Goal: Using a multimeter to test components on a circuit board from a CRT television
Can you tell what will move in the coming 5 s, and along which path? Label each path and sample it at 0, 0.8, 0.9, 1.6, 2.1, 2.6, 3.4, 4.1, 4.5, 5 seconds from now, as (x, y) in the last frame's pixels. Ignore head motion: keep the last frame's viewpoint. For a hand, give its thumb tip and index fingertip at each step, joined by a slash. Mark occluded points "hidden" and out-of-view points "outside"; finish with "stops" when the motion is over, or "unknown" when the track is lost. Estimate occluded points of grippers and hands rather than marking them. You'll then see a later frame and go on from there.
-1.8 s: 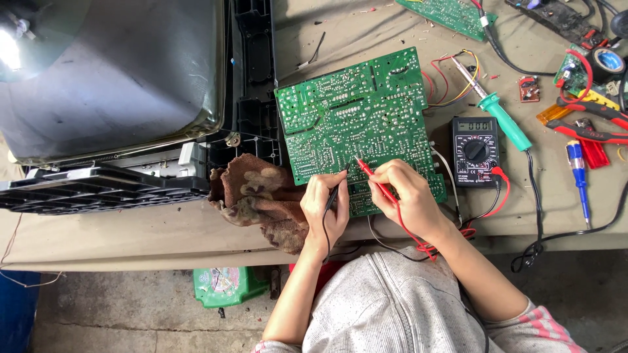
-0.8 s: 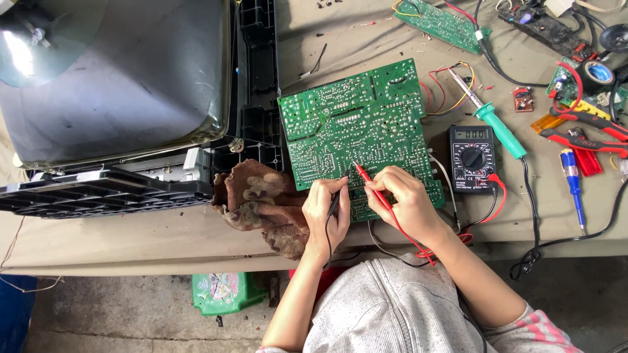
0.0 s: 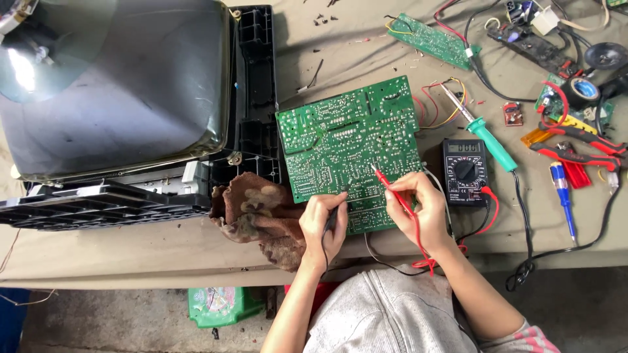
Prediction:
red multimeter probe: (392, 190) (395, 206) (394, 205) (392, 207) (391, 207) (397, 207) (392, 211) (396, 210) (396, 209) (392, 213)
black multimeter probe: (334, 215) (344, 217) (345, 217) (344, 218) (343, 219) (349, 220) (347, 224) (352, 227) (358, 223) (358, 222)
left hand: (344, 202)/(346, 197) (355, 206)/(358, 204) (356, 205)/(358, 204) (357, 207)/(357, 208) (356, 208)/(357, 208) (362, 207)/(364, 205) (360, 209)/(362, 209) (365, 214)/(366, 210) (369, 211)/(369, 205) (369, 212)/(371, 207)
right hand: (386, 193)/(390, 192) (390, 206)/(393, 210) (389, 205)/(392, 211) (387, 204)/(392, 210) (387, 208)/(391, 212) (391, 206)/(396, 210) (387, 209)/(391, 216) (393, 208)/(397, 218) (393, 205)/(399, 215) (390, 209)/(397, 220)

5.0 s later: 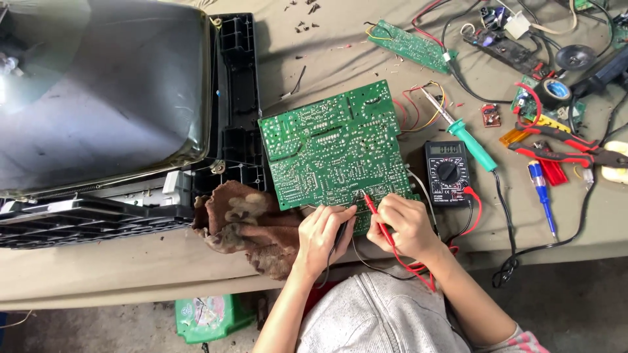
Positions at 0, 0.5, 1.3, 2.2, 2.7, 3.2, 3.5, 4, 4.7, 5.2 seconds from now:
red multimeter probe: (377, 217) (382, 206) (380, 207) (377, 208) (375, 210) (373, 207) (372, 208) (372, 210) (374, 211) (397, 221)
black multimeter probe: (342, 227) (336, 221) (339, 221) (336, 223) (335, 224) (332, 224) (332, 225) (334, 225) (337, 223) (320, 249)
left hand: (353, 217)/(355, 211) (346, 212)/(348, 206) (352, 210)/(351, 206) (347, 210)/(348, 206) (346, 211)/(347, 207) (343, 211)/(343, 208) (344, 211)/(345, 209) (345, 212)/(346, 208) (347, 212)/(348, 208) (335, 234)/(335, 229)
right hand: (375, 213)/(381, 224) (378, 204)/(382, 210) (374, 204)/(379, 214) (372, 205)/(378, 213) (368, 207)/(375, 215) (369, 206)/(372, 211) (367, 207)/(371, 212) (366, 208)/(373, 216) (369, 207)/(377, 216) (390, 225)/(396, 225)

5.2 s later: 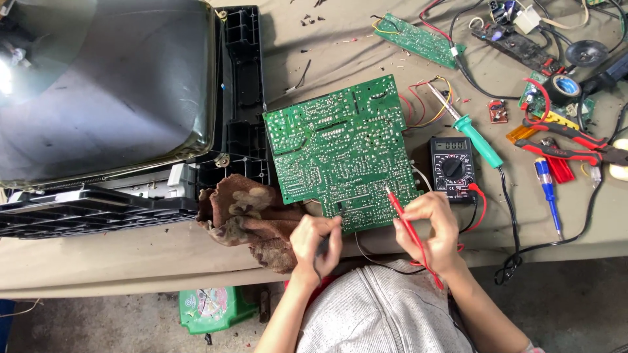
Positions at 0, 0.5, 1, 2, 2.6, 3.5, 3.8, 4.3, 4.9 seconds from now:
red multimeter probe: (402, 216) (408, 227) (412, 219) (397, 211) stops
black multimeter probe: (325, 242) (347, 246) (348, 238) (338, 226) (338, 223) (342, 224) stops
large green TV circuit board: (342, 150) (342, 150) (342, 147) (334, 129) stops
left hand: (340, 227)/(340, 223) (361, 234)/(362, 227) (357, 238)/(360, 236) (358, 219)/(351, 218) (357, 215)/(352, 213) (358, 215)/(354, 213) (358, 215)/(354, 213) (362, 217)/(356, 214) (365, 216)/(357, 215)
right hand: (395, 220)/(402, 219) (403, 227)/(407, 231) (418, 219)/(408, 219) (384, 208)/(393, 212) stops

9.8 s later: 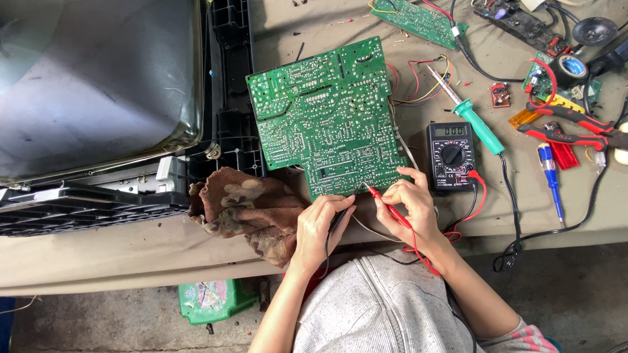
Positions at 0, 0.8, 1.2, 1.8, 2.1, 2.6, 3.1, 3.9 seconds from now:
red multimeter probe: (389, 206) (391, 206) (391, 207) (406, 183) (411, 180) (408, 182) stops
black multimeter probe: (338, 217) (342, 216) (343, 217) (359, 203) (361, 185) (359, 191) stops
left hand: (356, 207)/(350, 205) (359, 207)/(354, 204) (360, 208)/(354, 205) (373, 194)/(377, 181) (370, 175)/(373, 160) (372, 182)/(373, 169) stops
right hand: (377, 200)/(385, 205) (378, 200)/(387, 205) (379, 200)/(387, 205) (396, 180)/(399, 179) (400, 176)/(403, 169) (398, 174)/(398, 172) stops

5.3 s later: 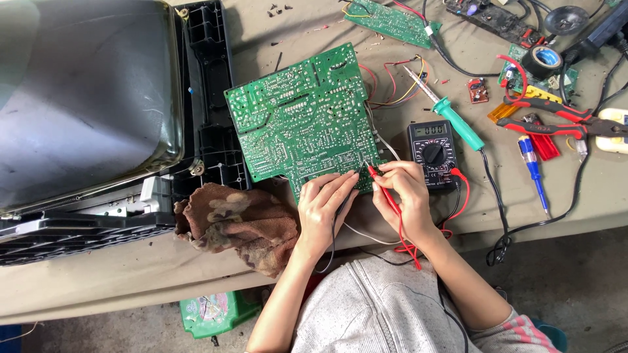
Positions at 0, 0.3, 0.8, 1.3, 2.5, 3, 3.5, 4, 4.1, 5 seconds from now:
red multimeter probe: (385, 189) (385, 189) (385, 189) (391, 198) (395, 197) (393, 197) (392, 197) (402, 198) stops
left hand: (356, 189)/(358, 176) (356, 189)/(358, 176) (356, 191)/(359, 177) (352, 192)/(355, 179) (358, 194)/(362, 183) (358, 193)/(361, 182) (357, 193)/(360, 183) (367, 196)/(372, 187) stops
right hand: (376, 181)/(379, 183) (377, 181)/(380, 183) (378, 181)/(379, 182) (383, 187)/(384, 190) (388, 186)/(388, 189) (385, 187)/(387, 189) (384, 187)/(387, 189) (394, 185)/(395, 192) stops

